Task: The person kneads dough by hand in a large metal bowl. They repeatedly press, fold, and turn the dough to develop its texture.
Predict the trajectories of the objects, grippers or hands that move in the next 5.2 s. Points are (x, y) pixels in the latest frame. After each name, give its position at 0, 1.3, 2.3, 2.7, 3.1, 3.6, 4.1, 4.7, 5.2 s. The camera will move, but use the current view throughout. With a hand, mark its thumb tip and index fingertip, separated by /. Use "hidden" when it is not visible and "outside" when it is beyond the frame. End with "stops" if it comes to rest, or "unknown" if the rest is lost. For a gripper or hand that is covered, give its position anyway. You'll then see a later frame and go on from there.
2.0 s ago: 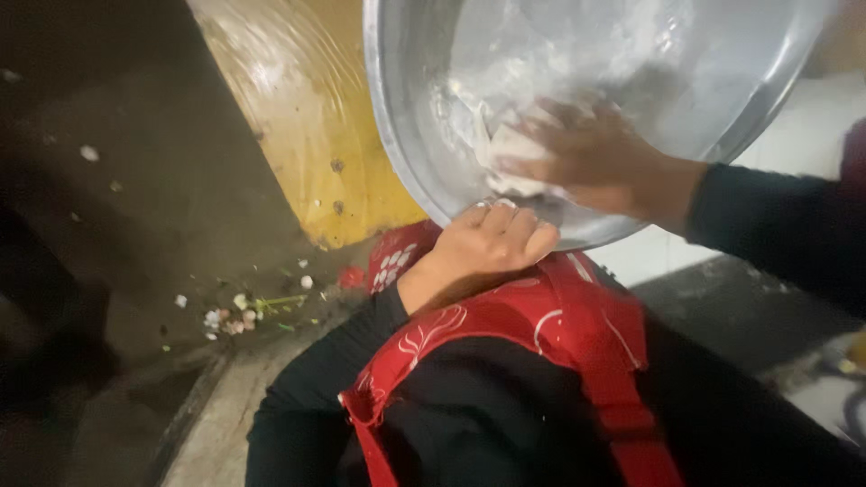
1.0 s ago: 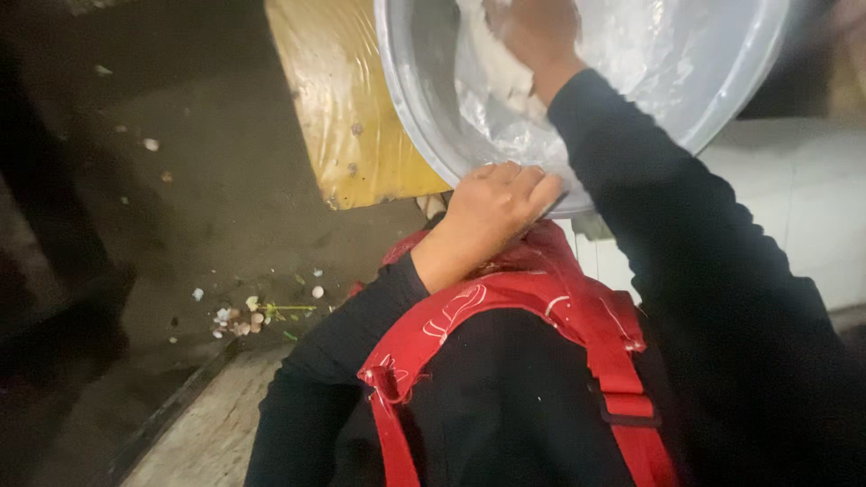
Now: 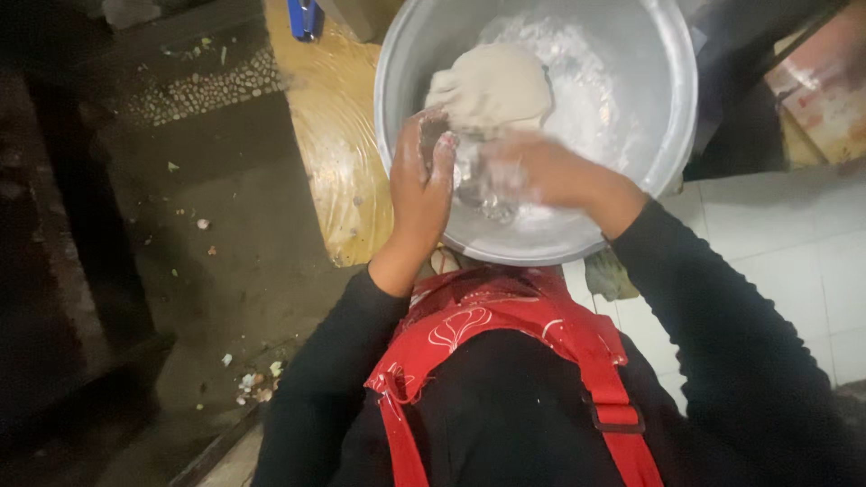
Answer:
large metal bowl: (536, 111) (536, 111) (536, 111) (536, 111) (536, 111) (536, 111) (536, 111) (536, 111) (499, 105)
large lump of dough: (492, 88) (465, 107) (441, 123) (441, 123) (441, 123) (441, 123) (441, 123) (441, 123) (466, 122)
left hand: (447, 141)/(440, 117) (498, 102)/(493, 64) (489, 164)/(486, 117) (482, 169)/(469, 140) (459, 152)/(465, 136) (451, 153)/(475, 145) (437, 147)/(478, 134) (447, 191)/(437, 175) (449, 237)/(451, 225)
right hand: (499, 178)/(485, 148) (542, 93)/(534, 76) (532, 158)/(498, 118) (550, 128)/(540, 74) (539, 147)/(521, 127) (508, 157)/(504, 133) (492, 157)/(486, 139) (502, 110)/(519, 96) (486, 117)/(492, 64)

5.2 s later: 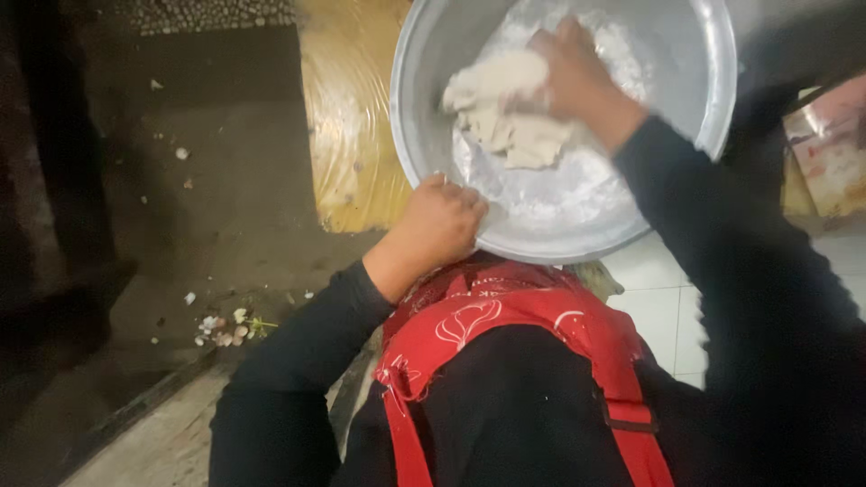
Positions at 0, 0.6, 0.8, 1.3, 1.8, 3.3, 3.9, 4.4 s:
large metal bowl: (563, 95) (582, 73) (566, 73) (582, 92) (598, 107) (627, 63) (616, 82) (620, 105)
large lump of dough: (511, 108) (491, 123) (482, 91) (522, 124) (535, 131) (530, 150) (520, 131) (564, 131)
left hand: (471, 224)/(474, 212) (500, 213)/(498, 211) (500, 209)/(499, 205) (503, 223)/(505, 212) (504, 236)/(512, 220) (541, 204)/(543, 202) (540, 218)/(543, 210) (536, 230)/(537, 218)
right hand: (518, 106)/(533, 53) (508, 161)/(477, 131) (491, 127)/(485, 94) (521, 133)/(508, 94) (630, 109)/(634, 121) (531, 171)/(511, 145) (504, 104)/(517, 79) (587, 130)/(586, 84)

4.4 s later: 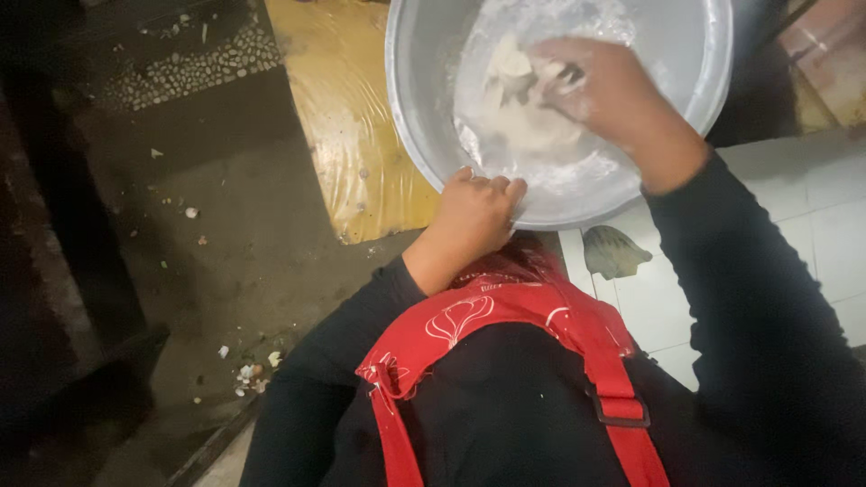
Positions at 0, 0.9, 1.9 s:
large lump of dough: (530, 103) (536, 124) (509, 105)
left hand: (515, 209)/(512, 196) (501, 212)/(508, 196) (525, 191)/(525, 185)
right hand: (548, 98)/(539, 51) (523, 82)/(520, 63) (515, 90)/(511, 56)

